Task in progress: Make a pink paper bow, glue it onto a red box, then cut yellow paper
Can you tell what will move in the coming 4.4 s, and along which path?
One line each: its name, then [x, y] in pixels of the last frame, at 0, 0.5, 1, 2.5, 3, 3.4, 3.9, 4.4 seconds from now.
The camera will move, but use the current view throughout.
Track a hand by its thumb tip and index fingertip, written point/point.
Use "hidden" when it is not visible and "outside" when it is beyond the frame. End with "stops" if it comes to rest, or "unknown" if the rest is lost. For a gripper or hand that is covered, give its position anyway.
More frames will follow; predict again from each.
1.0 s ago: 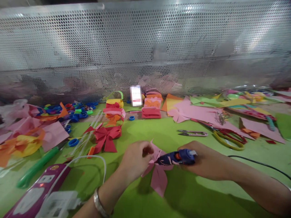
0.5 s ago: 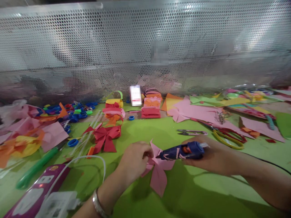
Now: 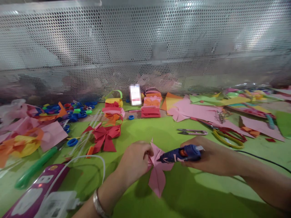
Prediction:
pink paper bow: [157, 166] [156, 165] [156, 164] [158, 162] [158, 162] [158, 163] [157, 157] [156, 156]
blue hot glue gun: [182, 154] [180, 155] [179, 154] [173, 152] [175, 153] [176, 150] [187, 120] [170, 131]
left hand: [143, 156]/[154, 159] [148, 152]/[151, 158] [147, 152]/[150, 156] [148, 152]/[151, 155] [148, 152]/[150, 155] [149, 151]/[151, 157] [144, 144]/[148, 139] [138, 142]/[146, 148]
right hand: [182, 160]/[193, 163] [181, 162]/[190, 165] [181, 161]/[187, 164] [178, 157]/[186, 160] [174, 157]/[186, 162] [177, 157]/[185, 162] [180, 134]/[184, 134] [163, 146]/[164, 143]

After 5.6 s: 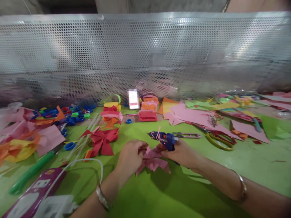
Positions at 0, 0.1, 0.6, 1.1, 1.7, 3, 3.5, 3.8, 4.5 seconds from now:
blue hot glue gun: [165, 139] [165, 139] [164, 138] [175, 145] [172, 152] hidden [168, 155] [168, 155] [180, 125]
left hand: [141, 150]/[149, 146] [142, 150]/[149, 148] [148, 155]/[154, 161] [146, 155]/[152, 159] [143, 155]/[152, 158] [143, 156]/[151, 160] [143, 157]/[150, 160] [142, 157]/[150, 160] [138, 151]/[145, 150]
right hand: [160, 153]/[157, 151] [160, 153]/[157, 151] [162, 153]/[157, 151] [173, 155]/[175, 152] [174, 162]/[176, 156] unknown

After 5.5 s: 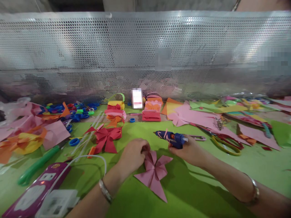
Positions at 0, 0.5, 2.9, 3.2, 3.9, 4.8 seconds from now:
pink paper bow: [154, 170] [155, 171] [155, 163] [154, 163] [155, 164] [156, 161]
blue hot glue gun: [172, 138] [171, 139] [161, 146] [159, 145] [160, 145] hidden
left hand: [144, 152]/[150, 152] [148, 154]/[149, 154] [150, 155]/[151, 156] [149, 154]/[149, 157] [153, 157]/[155, 160] [150, 153]/[156, 155]
right hand: [171, 146]/[171, 149] [171, 147]/[171, 150] [161, 155]/[159, 154] [160, 155]/[158, 152] [158, 155]/[158, 150] unknown

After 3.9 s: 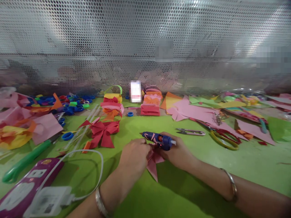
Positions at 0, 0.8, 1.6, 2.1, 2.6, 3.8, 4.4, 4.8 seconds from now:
blue hot glue gun: [159, 140] hidden [174, 145] [173, 146] [174, 146] stops
left hand: [152, 152]/[154, 155] [148, 148]/[154, 150] [148, 146]/[153, 149] [149, 146]/[153, 149] [151, 150]/[153, 152] [153, 150]/[158, 152] [148, 147]/[156, 147] [147, 146]/[152, 147]

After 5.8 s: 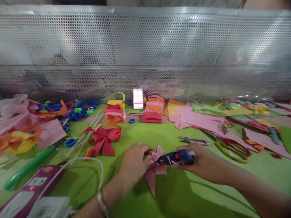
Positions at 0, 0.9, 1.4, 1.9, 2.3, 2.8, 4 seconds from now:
pink paper bow: [156, 166] [154, 164] [154, 164] [152, 167] [152, 166] [154, 140] [156, 155]
blue hot glue gun: [178, 158] [258, 112] [271, 150] stops
left hand: [151, 155]/[153, 153] [145, 148]/[148, 145] [134, 144]/[142, 139] [133, 146]/[142, 137] [136, 137]/[141, 136] [151, 138]/[152, 150] [159, 153]/[153, 156]
right hand: [174, 164]/[183, 167] [262, 127]/[250, 118] [191, 136]/[181, 137] [150, 156]/[149, 160] [156, 156]/[156, 159] [160, 136]/[163, 143] [157, 153]/[159, 156]

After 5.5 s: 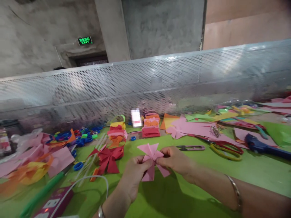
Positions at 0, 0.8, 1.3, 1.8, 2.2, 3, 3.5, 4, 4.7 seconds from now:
pink paper bow: [152, 160] [153, 160] [152, 160] [153, 160] [156, 165] [151, 164] [147, 160] [148, 161] [152, 161]
left hand: [157, 160]/[154, 164] [160, 163]/[156, 163] [155, 162]/[153, 166] [157, 165]/[157, 164] [157, 167]/[158, 171] [152, 165]/[153, 172] [149, 163]/[150, 164] [151, 161]/[149, 165] [153, 163]/[152, 166]
right hand: [157, 163]/[160, 164] [158, 162]/[162, 164] [156, 164]/[159, 162] [158, 161]/[159, 163] [158, 149]/[156, 145] [158, 162]/[157, 169] [155, 171]/[155, 175] [154, 170]/[157, 177] [157, 164]/[157, 168]

